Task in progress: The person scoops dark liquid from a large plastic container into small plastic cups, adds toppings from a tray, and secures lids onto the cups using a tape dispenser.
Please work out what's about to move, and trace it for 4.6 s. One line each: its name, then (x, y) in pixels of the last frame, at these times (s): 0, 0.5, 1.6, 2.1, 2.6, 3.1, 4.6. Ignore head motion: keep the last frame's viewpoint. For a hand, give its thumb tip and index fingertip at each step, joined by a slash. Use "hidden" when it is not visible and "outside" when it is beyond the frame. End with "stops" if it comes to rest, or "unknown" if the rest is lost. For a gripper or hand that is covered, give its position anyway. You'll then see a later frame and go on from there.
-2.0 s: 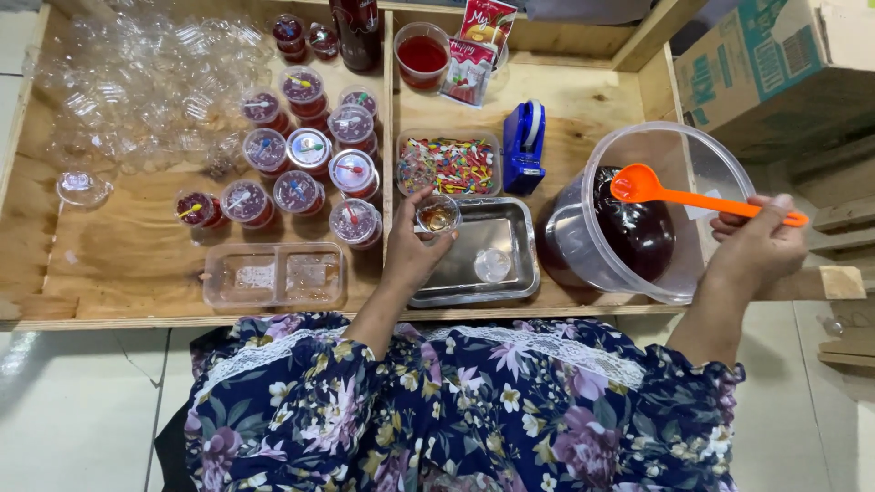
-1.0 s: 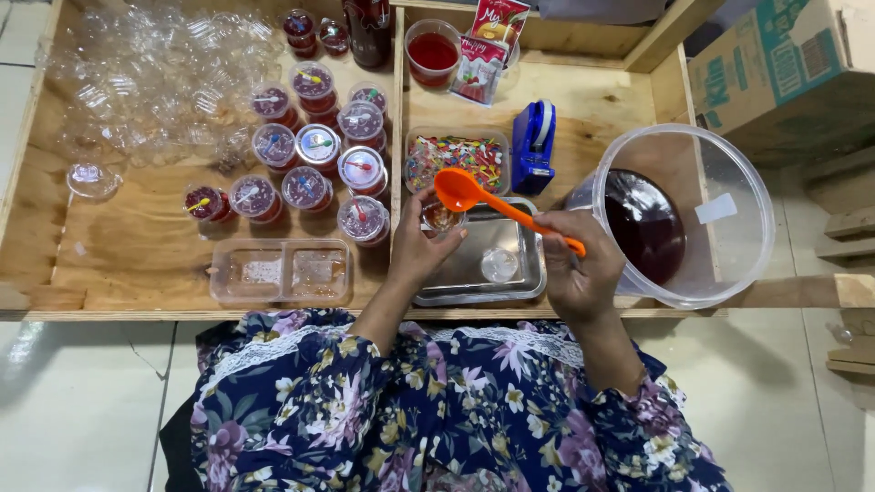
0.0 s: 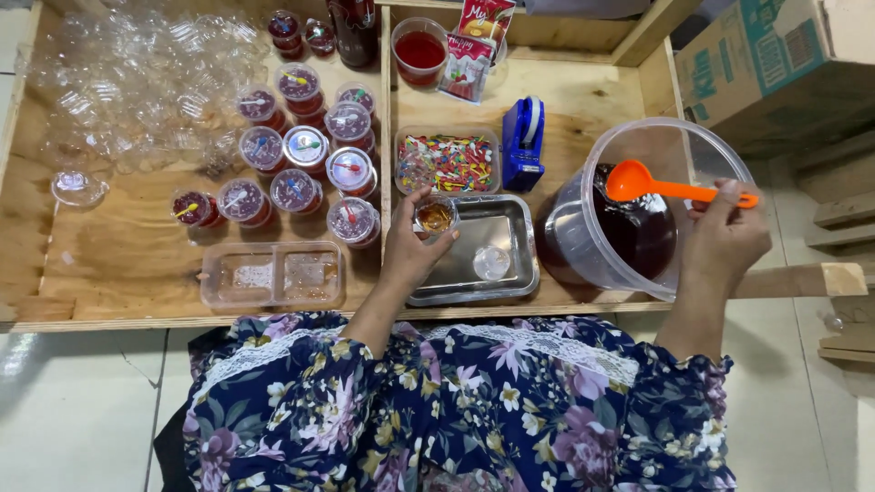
orange plastic ladle: (670, 190) (691, 196) (505, 202) (711, 175) (663, 195) (683, 181) (661, 199)
right hand: (737, 184)/(713, 186) (783, 192)/(746, 195) (567, 214)/(549, 207) (807, 195)/(777, 191) (726, 185)/(707, 187) (808, 203)/(764, 199) (712, 188)/(700, 192)

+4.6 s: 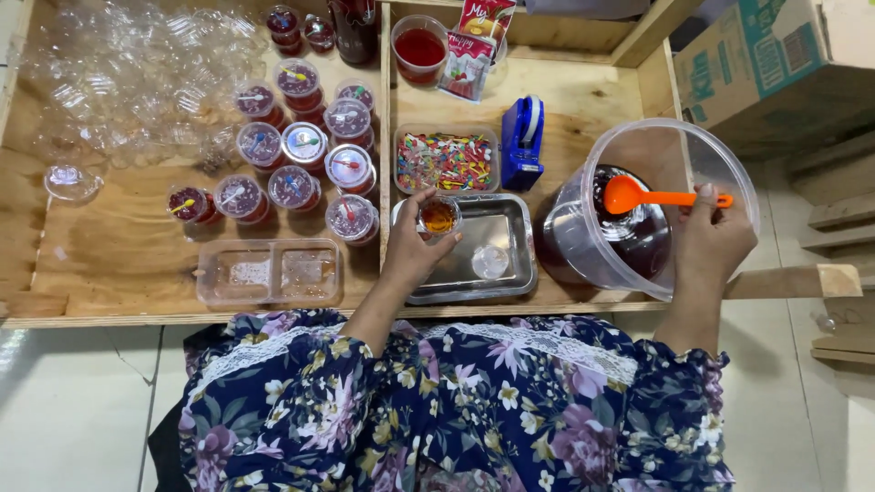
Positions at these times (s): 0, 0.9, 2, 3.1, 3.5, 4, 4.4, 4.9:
orange plastic ladle: (659, 198) (644, 184) (711, 179) (693, 181) (531, 198) (537, 189) (706, 180) (657, 196)
right hand: (710, 188)/(698, 191) (772, 196)/(726, 196) (817, 206)/(783, 201) (822, 209)/(781, 206) (613, 190)/(589, 199) (617, 198)/(601, 201) (800, 197)/(775, 192) (711, 184)/(699, 188)

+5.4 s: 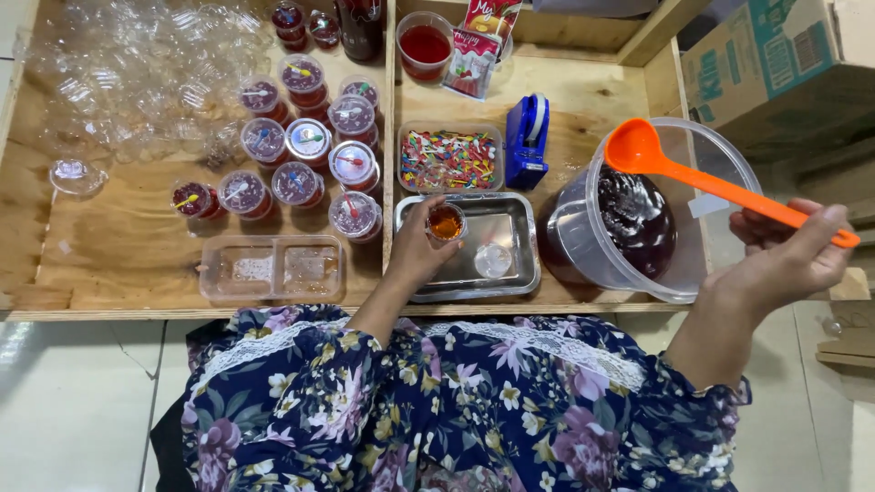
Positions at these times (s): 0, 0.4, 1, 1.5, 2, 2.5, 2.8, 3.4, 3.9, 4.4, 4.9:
orange plastic ladle: (708, 183) (535, 194) (465, 214) (478, 247) (460, 236) stops
small clear plastic cup with hinged lid: (444, 223) (443, 222) (444, 222) (442, 223) (451, 230) (451, 241) (444, 243) (443, 252) (446, 258) stops
left hand: (461, 244)/(444, 199) (460, 247)/(441, 198) (462, 247)/(441, 199) (458, 248)/(440, 199) (464, 254)/(451, 207) (461, 264)/(449, 229) (437, 260)/(430, 234) (422, 244)/(434, 242) (427, 258)/(435, 249) (431, 263)/(433, 254) (431, 266)/(433, 256)
right hand: (838, 213)/(798, 209) (615, 196)/(594, 201) (544, 201)/(547, 200) (531, 243)/(537, 241) (481, 214)/(482, 201) (464, 236)/(464, 230) (459, 242)/(458, 236) (453, 247)/(451, 249) (453, 230)/(455, 248) (450, 259)/(451, 253) (448, 253)/(450, 248)

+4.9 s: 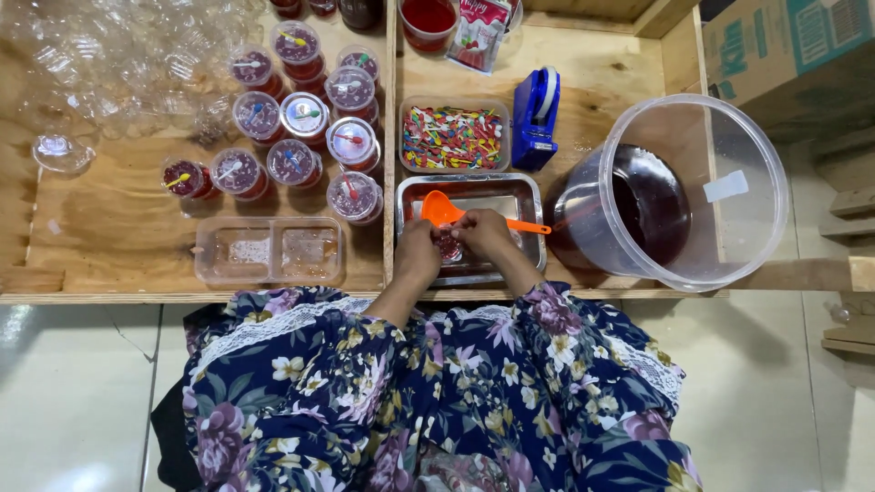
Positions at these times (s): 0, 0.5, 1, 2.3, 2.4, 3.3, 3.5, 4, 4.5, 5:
left hand: (434, 249)/(436, 238) (433, 250)/(437, 237) (433, 251)/(436, 230) (440, 242)/(444, 233) (443, 234)/(438, 230) (443, 242)/(441, 233) (444, 239)/(435, 232) (447, 229)/(436, 230) (443, 233)/(434, 232) (440, 242)/(435, 219)

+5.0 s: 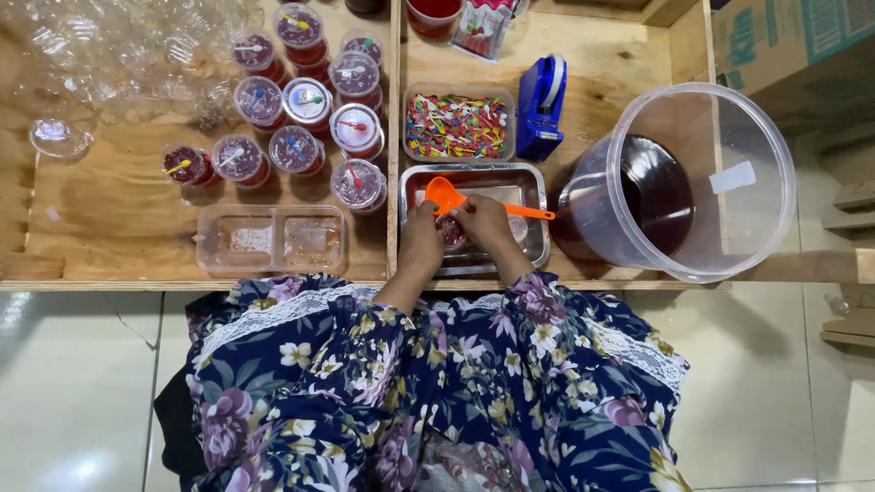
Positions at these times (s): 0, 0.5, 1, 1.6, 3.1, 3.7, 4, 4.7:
left hand: (441, 234)/(436, 210) (444, 233)/(438, 219) (438, 227)/(429, 212) (440, 232)/(435, 220) (436, 227)/(434, 207) (441, 242)/(439, 221) (438, 248)/(436, 240) (438, 174)/(439, 165)
right hand: (453, 212)/(459, 214) (449, 233)/(456, 217) (445, 229)/(454, 224) (459, 210)/(463, 219) (448, 224)/(457, 210) (462, 215)/(465, 212) (452, 229)/(453, 215) (472, 157)/(470, 152)

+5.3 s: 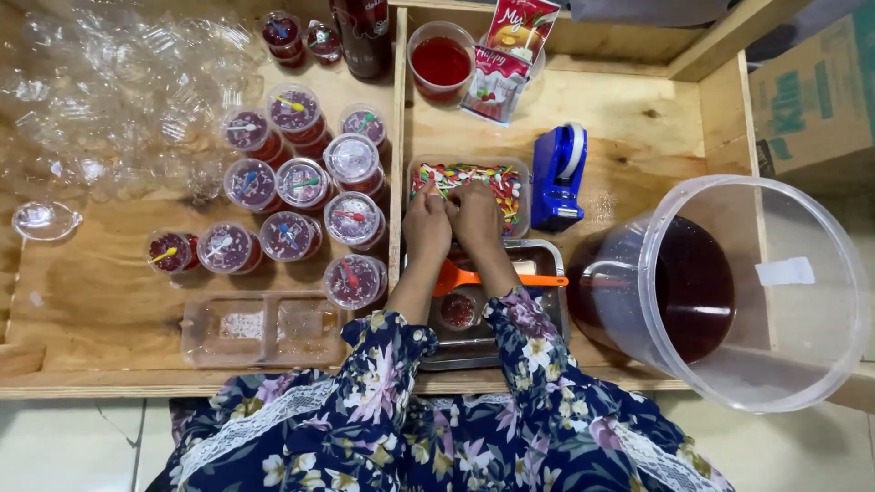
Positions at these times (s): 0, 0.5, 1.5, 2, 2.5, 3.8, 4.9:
small clear plastic cup with hinged lid: (458, 310) (458, 310) (462, 323) (460, 320) (458, 317) (458, 317) (453, 331)
left hand: (435, 198)/(435, 180) (457, 238)/(457, 212) (443, 307)/(449, 312) (462, 301)/(460, 290) (553, 234)/(550, 225) (538, 254)/(533, 241) (460, 323)/(458, 321)
right hand: (448, 205)/(449, 198) (476, 215)/(471, 212) (463, 303)/(462, 299) (531, 243)/(529, 236) (563, 211)/(568, 207) (562, 236)/(558, 237) (461, 332)/(464, 343)

